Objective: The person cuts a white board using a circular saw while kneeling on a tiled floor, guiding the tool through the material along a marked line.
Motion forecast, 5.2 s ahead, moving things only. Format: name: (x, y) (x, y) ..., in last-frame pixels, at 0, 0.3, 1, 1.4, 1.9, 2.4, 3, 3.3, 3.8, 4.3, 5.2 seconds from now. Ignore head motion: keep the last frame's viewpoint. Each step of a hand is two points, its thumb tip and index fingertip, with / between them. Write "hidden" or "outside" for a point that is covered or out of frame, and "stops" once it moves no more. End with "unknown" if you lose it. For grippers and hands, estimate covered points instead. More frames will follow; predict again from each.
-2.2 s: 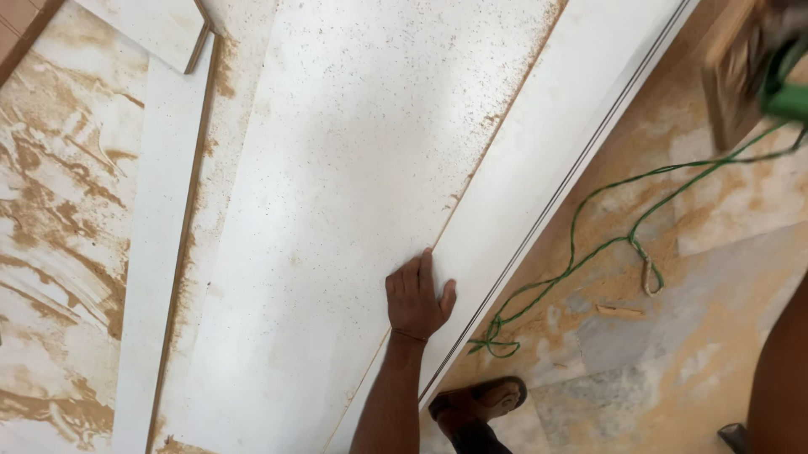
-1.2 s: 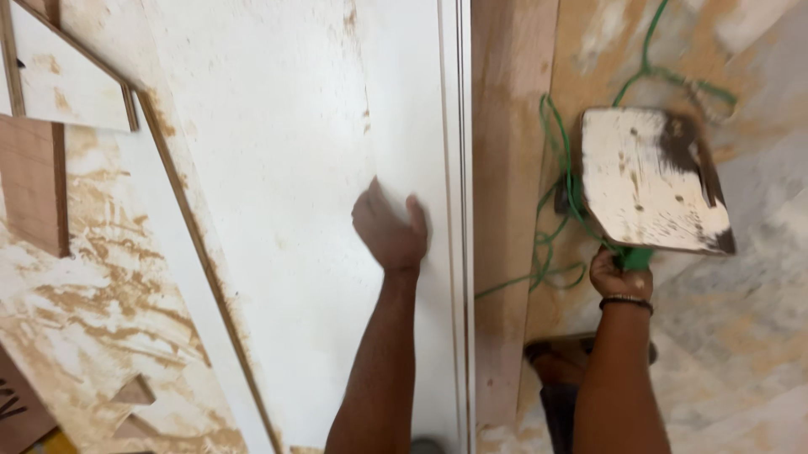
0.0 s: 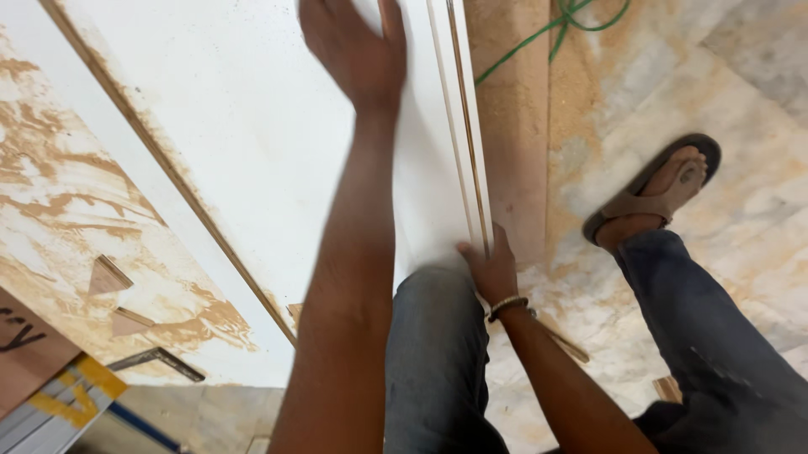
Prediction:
green circular saw: outside outside outside outside outside outside outside outside outside (590, 296) (485, 264)
long grooved white board: (429, 101) (437, 110) (428, 14) outside outside outside outside (463, 20) (468, 30) (478, 81) (480, 93)
left hand: (396, 21)/outside (439, 147)/(387, 121) (480, 114)/(402, 94) (483, 62)/(404, 49) (478, 55)/(400, 44) (483, 55)/(406, 45) (469, 56)/(406, 40) (455, 91)/(412, 71) (460, 106)/(422, 83) (459, 102)/(424, 84) (461, 112)/(425, 95)
right hand: (460, 242)/(484, 222) (469, 248)/(496, 243) (478, 240)/(479, 247) (483, 234)/(478, 244) (480, 233)/(476, 242) (487, 233)/(483, 245) (572, 215)/(568, 206) outside outside outside (768, 293)/(661, 269)

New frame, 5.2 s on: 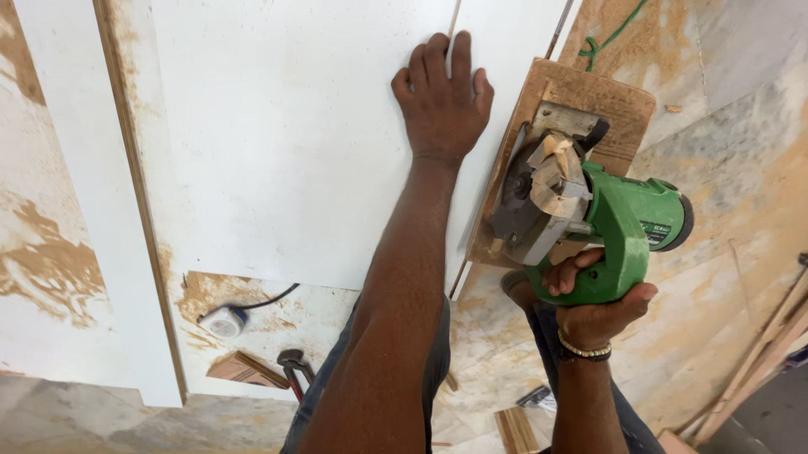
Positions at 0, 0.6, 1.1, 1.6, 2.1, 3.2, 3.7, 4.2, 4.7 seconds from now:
green circular saw: (581, 189) (547, 182) (544, 164) (540, 101) (581, 17) outside outside hidden hidden
long grooved white board: (505, 63) (504, 60) (505, 55) (506, 46) (514, 24) outside outside outside outside
left hand: (474, 73)/(458, 34) (476, 72)/(456, 33) (479, 68)/(457, 29) (481, 71)/(460, 31) (485, 67)/(465, 26) (492, 44)/outside outside outside outside
right hand: (661, 294)/(579, 269) (639, 288)/(571, 259) (656, 265)/(583, 236) (716, 188)/(624, 169) (792, 108)/(680, 93) outside outside outside outside

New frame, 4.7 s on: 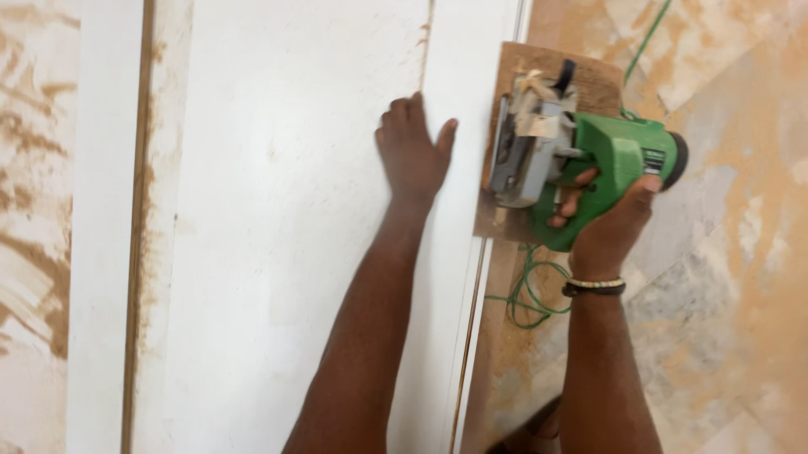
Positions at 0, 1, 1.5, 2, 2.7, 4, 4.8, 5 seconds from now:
green circular saw: (571, 149) (589, 149) (566, 149) (574, 130) (578, 108) outside outside outside
long grooved white board: (454, 189) (454, 193) (457, 210) (458, 208) (467, 182) (473, 70) (479, 49) (476, 46)
left hand: (456, 124)/(417, 96) (460, 117)/(423, 85) (457, 116)/(421, 89) (456, 119)/(419, 91) (458, 88)/(420, 80) (448, 97)/(417, 84) stops
right hand: (672, 183)/(587, 184) (683, 191)/(594, 188) (670, 205)/(595, 198) (677, 173)/(605, 171) (700, 146)/(611, 155) outside/(666, 26) outside outside

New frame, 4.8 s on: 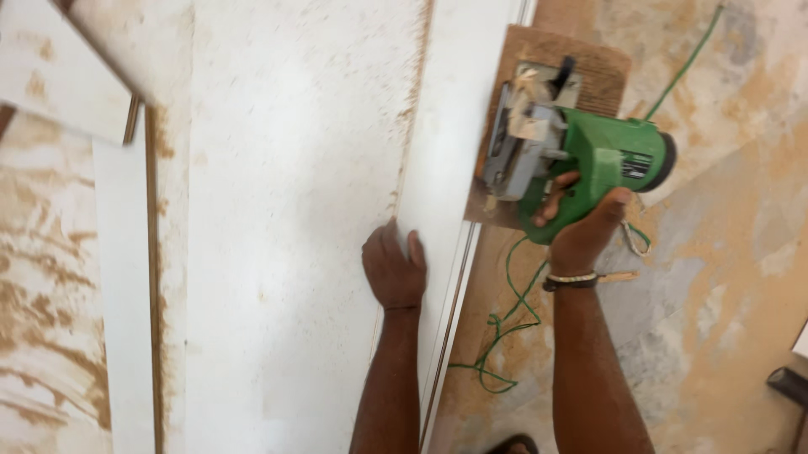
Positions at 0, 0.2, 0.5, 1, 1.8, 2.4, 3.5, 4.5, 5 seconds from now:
green circular saw: (562, 139) (577, 137) (597, 139) (590, 109) (589, 49) (620, 233) (595, 303) (561, 316) (491, 317)
long grooved white board: (439, 195) (438, 190) (442, 184) (447, 189) (455, 171) (447, 192) (414, 189) (418, 232) (404, 227)
left hand: (414, 233)/(392, 221) (413, 231)/(392, 220) (414, 228)/(395, 219) (421, 229)/(400, 219) (420, 236)/(400, 226) (414, 235)/(393, 225) (432, 209)/(376, 184) (391, 226)/(381, 202) (382, 240)/(368, 212)
right hand: (637, 199)/(563, 185) (628, 194)/(561, 179) (639, 187)/(565, 172) (667, 158)/(584, 151) (698, 82)/(613, 90) (708, 251)/(681, 254) (622, 358)/(622, 350) (658, 388)/(576, 358) (569, 412)/(509, 388)

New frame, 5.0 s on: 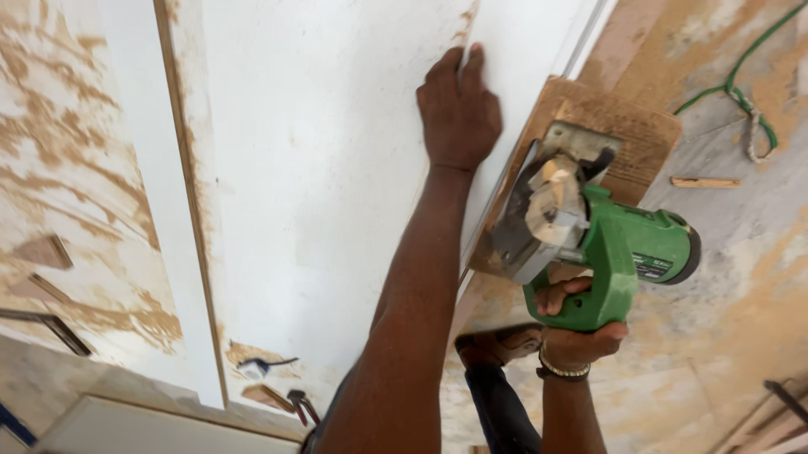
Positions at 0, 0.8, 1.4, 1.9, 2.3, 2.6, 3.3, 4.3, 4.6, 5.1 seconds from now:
green circular saw: (581, 214) (468, 168) (463, 121) (452, 65) (527, 1) outside outside outside outside hidden
long grooved white board: (515, 76) (480, 127) (485, 117) (483, 92) (495, 76) (493, 71) (504, 27) outside outside outside
left hand: (480, 88)/(474, 45) (465, 84)/(444, 44) (464, 85)/(446, 44) (463, 81)/(446, 38) (470, 94)/(458, 48) (466, 97)/(453, 53) (468, 86)/(454, 38) (465, 75)/(455, 31) stops
right hand: (630, 336)/(569, 287) (623, 293)/(565, 244) (668, 234)/(595, 192) (709, 167)/(625, 132) (742, 147)/(655, 106) (764, 128)/(672, 88) outside outside outside unknown

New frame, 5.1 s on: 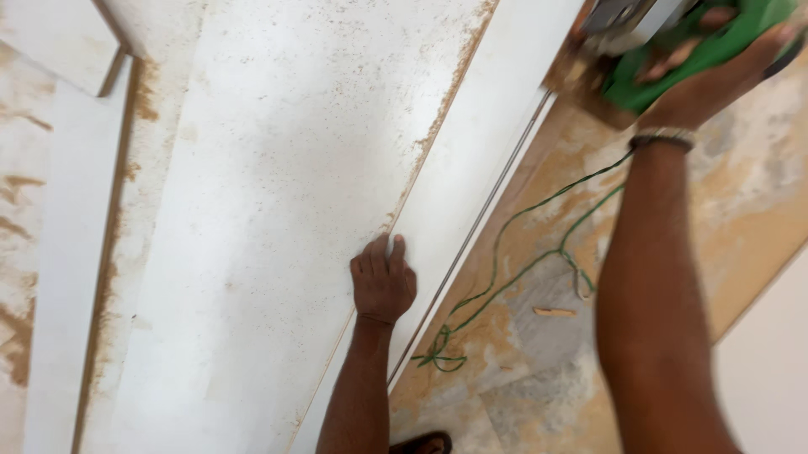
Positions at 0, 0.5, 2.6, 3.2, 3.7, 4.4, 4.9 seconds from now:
green circular saw: (669, 44) (631, 217) hidden outside stops
long grooved white board: (454, 183) (438, 199) (361, 401) (435, 303) (496, 263) (513, 253) (518, 246)
left hand: (400, 258)/(397, 234) (393, 256)/(389, 231) (375, 357)/(370, 342) (388, 399)/(388, 387) (417, 367)/(419, 353) (488, 330)/(467, 313) (488, 326)/(469, 305)
right hand: (784, 35)/(702, 25) (695, 257)/(657, 234) outside (347, 429)/(345, 423) (368, 394)/(363, 393) (378, 384)/(366, 384) (377, 377)/(364, 378)

